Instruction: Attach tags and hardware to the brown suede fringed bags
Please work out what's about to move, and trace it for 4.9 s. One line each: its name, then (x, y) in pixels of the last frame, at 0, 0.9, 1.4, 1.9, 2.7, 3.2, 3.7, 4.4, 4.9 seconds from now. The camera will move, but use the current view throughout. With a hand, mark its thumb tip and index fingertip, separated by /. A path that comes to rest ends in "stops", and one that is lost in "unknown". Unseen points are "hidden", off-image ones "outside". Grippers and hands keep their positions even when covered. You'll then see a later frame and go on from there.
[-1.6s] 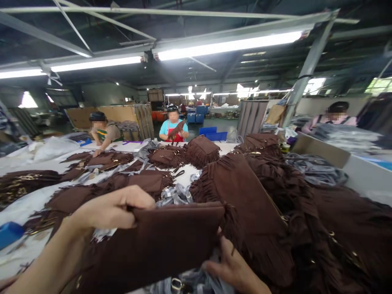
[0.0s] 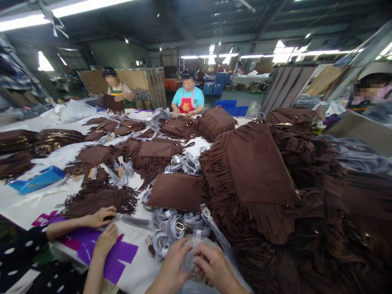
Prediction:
brown paper hang tag with string: hidden (194, 252) (188, 251) hidden hidden (203, 250) (200, 251) (231, 232) hidden
clear plastic bag of tags: (196, 257) (202, 266) (202, 266) (203, 252) (203, 262) stops
left hand: (190, 277)/(195, 249) (201, 230)/(199, 242) (188, 222)/(187, 230) (203, 272)/(203, 279) (192, 239)/(196, 240) (130, 210)/(129, 216) (119, 209)/(126, 209) (199, 233)/(197, 234) (199, 224)/(197, 221)
right hand: (195, 258)/(192, 263) (209, 230)/(196, 244) (213, 273)/(210, 275) (226, 271)/(222, 268) (213, 228)/(207, 231) (206, 242)/(204, 251) (201, 241)/(205, 256) (237, 233)/(236, 245) (220, 239)/(214, 240)

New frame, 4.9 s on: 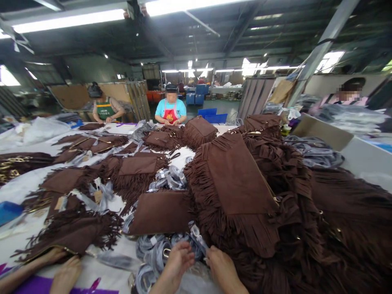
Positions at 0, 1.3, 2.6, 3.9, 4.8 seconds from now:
brown suede fringed bag: (161, 213) (144, 237) (144, 241) (172, 252) (165, 256)
left hand: (189, 250)/(187, 245) (161, 269)/(164, 272) (159, 272)/(158, 287) unknown
right hand: (213, 263)/(206, 265) outside (156, 270)/(155, 278) (211, 279)/(214, 287) (207, 291)/outside

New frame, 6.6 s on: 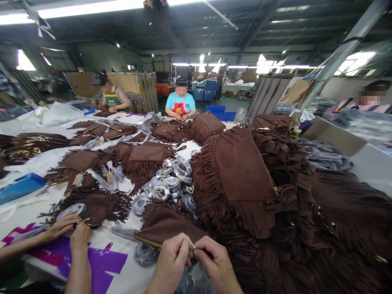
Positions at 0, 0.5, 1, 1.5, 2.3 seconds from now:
left hand: (189, 241)/(191, 257) (192, 249)/(192, 257) (196, 261)/(197, 259) (197, 248)/(194, 259) (185, 247)/(185, 250)
right hand: (194, 249)/(193, 260) (194, 251)/(194, 259) (195, 246)/(198, 255) (198, 241)/(202, 251) (204, 241)/(202, 238)

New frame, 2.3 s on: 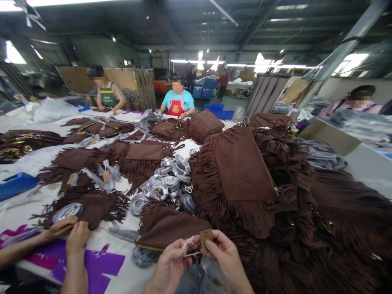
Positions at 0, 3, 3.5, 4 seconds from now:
brown suede fringed bag: (144, 153) hidden (196, 199) (195, 215)

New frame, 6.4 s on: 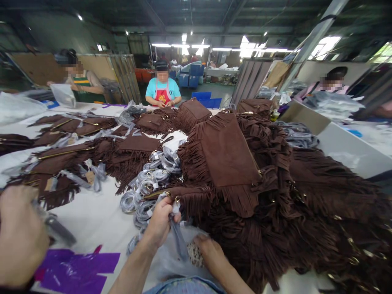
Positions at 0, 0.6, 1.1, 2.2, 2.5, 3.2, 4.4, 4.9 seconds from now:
brown suede fringed bag: (184, 200) (183, 200) (181, 201) (176, 202) (175, 203) (179, 201) (166, 201) (181, 200)
left hand: (176, 210)/(178, 205) (176, 216)/(179, 210) (180, 218)/(182, 219) unknown

